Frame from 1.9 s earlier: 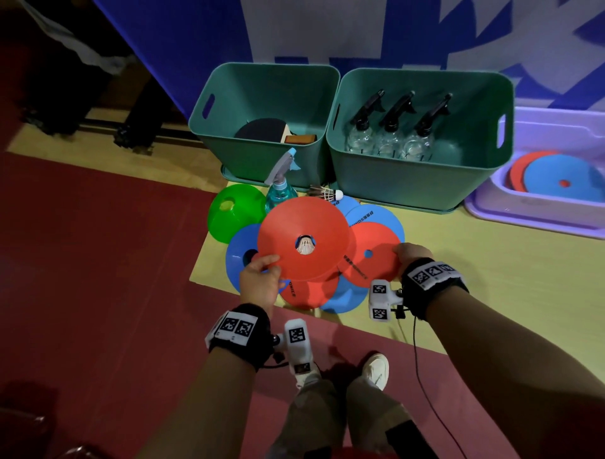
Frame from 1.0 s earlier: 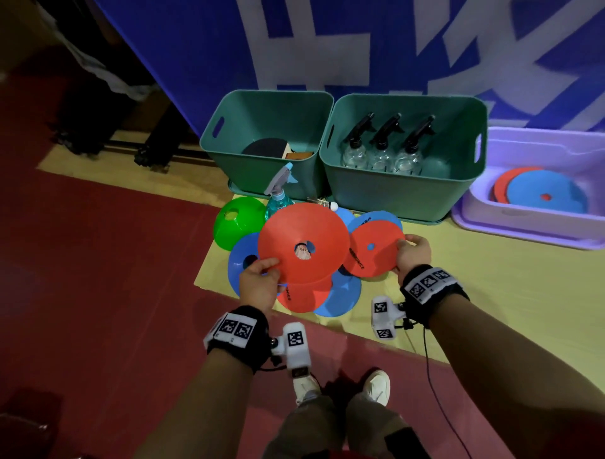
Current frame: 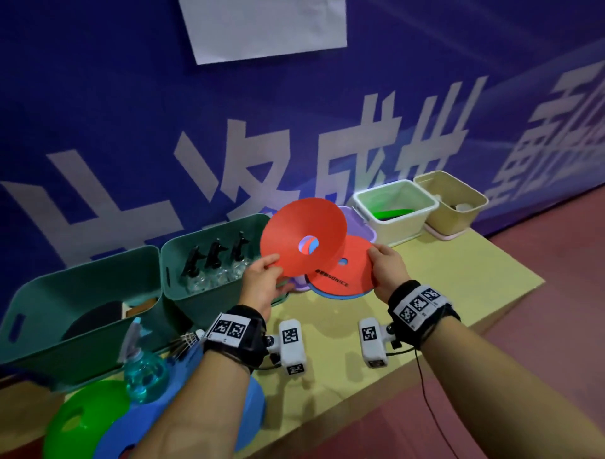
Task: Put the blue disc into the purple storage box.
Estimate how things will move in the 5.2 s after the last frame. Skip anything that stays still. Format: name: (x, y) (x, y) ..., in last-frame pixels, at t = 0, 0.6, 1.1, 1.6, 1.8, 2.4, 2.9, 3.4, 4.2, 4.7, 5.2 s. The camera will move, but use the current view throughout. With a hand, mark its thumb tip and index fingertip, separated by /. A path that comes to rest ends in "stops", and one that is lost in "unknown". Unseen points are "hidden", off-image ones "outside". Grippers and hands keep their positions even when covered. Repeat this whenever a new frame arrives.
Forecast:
red saucer cone: (303, 237) (311, 216) (305, 209) (296, 223) (297, 223) (329, 205) (381, 185) (393, 202) (398, 211) stops
red and blue flat disc pair: (342, 268) (358, 236) (342, 226) (323, 241) (323, 247) stops
left hand: (280, 271)/(281, 257) (294, 239)/(295, 230) (297, 226)/(295, 221) (287, 237)/(287, 234) (288, 237)/(288, 233) (319, 214)/(322, 210) (367, 192)/(371, 189) (367, 201)/(372, 194) (333, 217)/(333, 213) (214, 297)/(218, 289) (116, 407)/(124, 394)
right hand: (370, 252)/(361, 250) (382, 231)/(373, 220) (362, 218)/(355, 206) (338, 234)/(333, 222) (343, 238)/(335, 227) (353, 205)/(349, 193) (407, 186)/(406, 183) (412, 196)/(411, 197) (383, 198)/(379, 197) (286, 257)/(281, 255) (217, 330)/(211, 330)

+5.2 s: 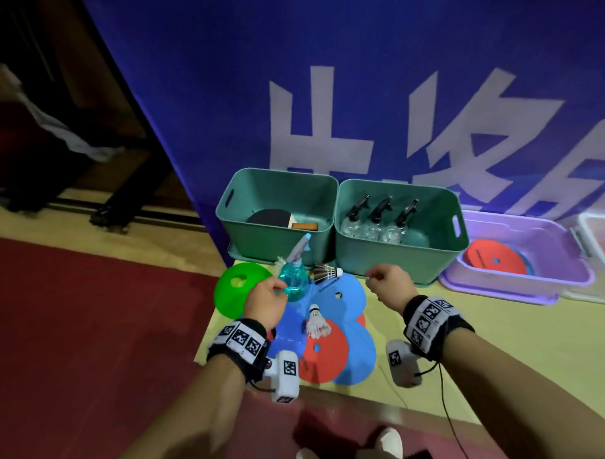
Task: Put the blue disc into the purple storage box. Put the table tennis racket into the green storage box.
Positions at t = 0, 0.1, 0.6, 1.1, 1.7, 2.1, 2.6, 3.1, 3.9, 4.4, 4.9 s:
blue saucer cone: (288, 331) (288, 331) (288, 331) (272, 330) (272, 327) (274, 306) (309, 303) (520, 317) outside outside outside
white shuttlecock: (317, 323) (317, 323) (317, 323) (312, 323) (321, 318) (322, 299) (350, 278) (573, 320) outside outside outside
left hand: (282, 294)/(288, 288) (278, 298)/(284, 293) (279, 318)/(282, 312) (277, 351)/(281, 334) (294, 347)/(272, 318) (284, 324)/(267, 299) (284, 291)/(286, 297) (467, 305)/(490, 281) outside outside outside
right hand: (372, 282)/(365, 279) (366, 285)/(359, 282) (354, 300)/(346, 297) (316, 336)/(304, 318) (319, 326)/(317, 314) (316, 301)/(317, 293) (345, 285)/(348, 280) (572, 326)/(569, 312) outside outside outside

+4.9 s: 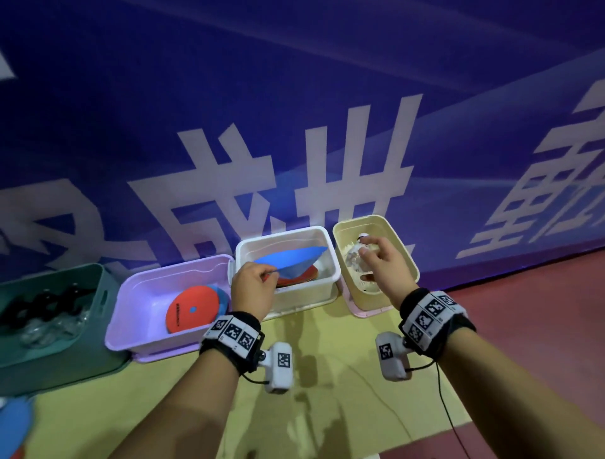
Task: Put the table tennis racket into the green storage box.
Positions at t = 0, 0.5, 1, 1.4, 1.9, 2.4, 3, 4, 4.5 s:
blue saucer cone: (290, 260) (288, 269) (282, 271) stops
white shuttlecock: (358, 254) (361, 255) (363, 257) (372, 251) (390, 260) (379, 269) hidden hidden hidden
left hand: (274, 274)/(276, 271) (281, 277)/(282, 275) (287, 279)/(289, 276) (303, 271)/(304, 266) (335, 264)/(339, 260) (332, 270)/(336, 265) (294, 281)/(300, 273) outside outside
right hand: (362, 249)/(359, 241) (362, 251)/(358, 245) (365, 252)/(359, 246) (374, 249)/(374, 234) (389, 261)/(391, 253) (386, 259)/(385, 248) (346, 264)/(341, 250) outside outside

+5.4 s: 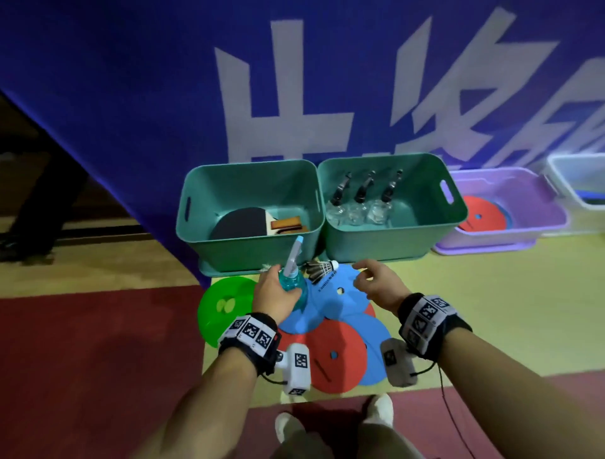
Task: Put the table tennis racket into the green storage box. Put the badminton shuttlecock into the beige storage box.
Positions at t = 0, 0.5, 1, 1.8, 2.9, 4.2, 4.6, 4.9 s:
teal spray bottle: (292, 278) (294, 280) (283, 297) (218, 378) (243, 373) (319, 278) (398, 276) (430, 254)
red flat disc: (290, 341) (290, 341) (290, 341) (277, 346) (272, 328) (384, 248) (473, 259) (510, 255)
left hand: (298, 291)/(287, 271) (303, 283)/(290, 269) (293, 296)/(276, 284) (223, 371)/(200, 371) (251, 365)/(226, 362) (335, 269)/(308, 252) (416, 248)/(396, 248) (456, 231)/(435, 223)
right hand: (356, 283)/(353, 270) (368, 304)/(364, 291) (349, 313)/(344, 299) (297, 372)/(278, 328) (300, 333)/(293, 325) (412, 242)/(399, 230) (508, 253)/(501, 241) (547, 250)/(544, 236)

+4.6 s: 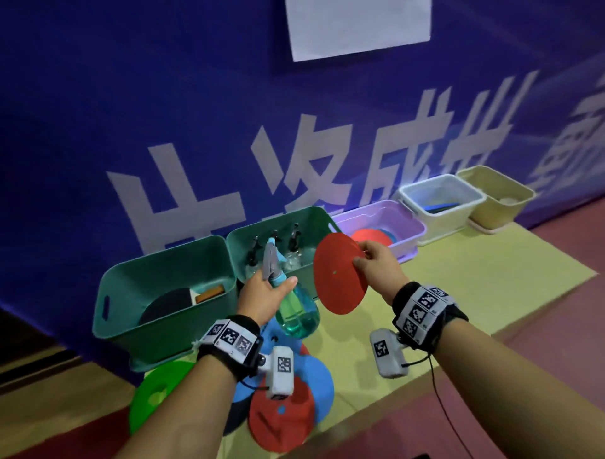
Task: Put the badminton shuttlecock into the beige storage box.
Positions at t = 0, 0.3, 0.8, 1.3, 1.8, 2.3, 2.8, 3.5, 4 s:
teal spray bottle: (292, 305) (309, 280) (313, 234) (311, 230) (320, 247) (321, 251) stops
red flat disc: (339, 274) (363, 263) (369, 217) (361, 204) (353, 210) (353, 214) (358, 213) (356, 215) (355, 218)
left hand: (295, 278)/(283, 283) (318, 256)/(305, 255) (325, 208)/(314, 204) (321, 213)/(315, 209) (320, 228)/(319, 225) (323, 231)/(322, 229) (323, 231)/(321, 230) (320, 235)/(317, 234) (321, 228)/(318, 233)
right hand: (357, 262)/(349, 255) (380, 252)/(374, 243) (383, 207)/(376, 202) (371, 196)/(366, 190) (363, 198)/(357, 196) (366, 203)/(361, 200) (373, 201)/(370, 199) stops

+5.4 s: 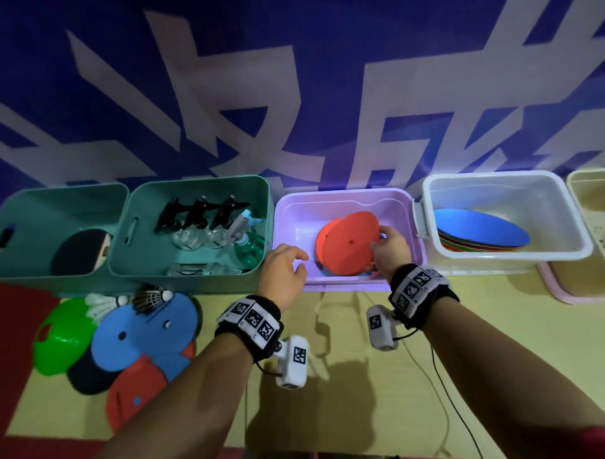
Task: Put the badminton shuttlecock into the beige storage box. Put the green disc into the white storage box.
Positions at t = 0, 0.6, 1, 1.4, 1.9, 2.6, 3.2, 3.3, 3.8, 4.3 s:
red and blue flat disc pair: (140, 393) (140, 393) (140, 393) (140, 393) (140, 393) (70, 434) (65, 438) (65, 433) (148, 366) (148, 382)
left hand: (298, 265)/(307, 259) (286, 293)/(297, 288) (146, 339)/(156, 336) (39, 382)/(53, 373) (86, 400)/(95, 391) (109, 409)/(111, 395) (119, 397)/(114, 399) (119, 389)/(114, 393) (139, 336)/(149, 323) (134, 331)/(143, 313)
right hand: (375, 246)/(370, 231) (355, 273)/(359, 243) (231, 322)/(231, 298) (146, 366)/(151, 343) (181, 380)/(187, 360) (180, 389)/(176, 379) (155, 398)/(157, 380) (159, 390)/(155, 377) (205, 350)/(205, 344) (204, 360)/(201, 357)

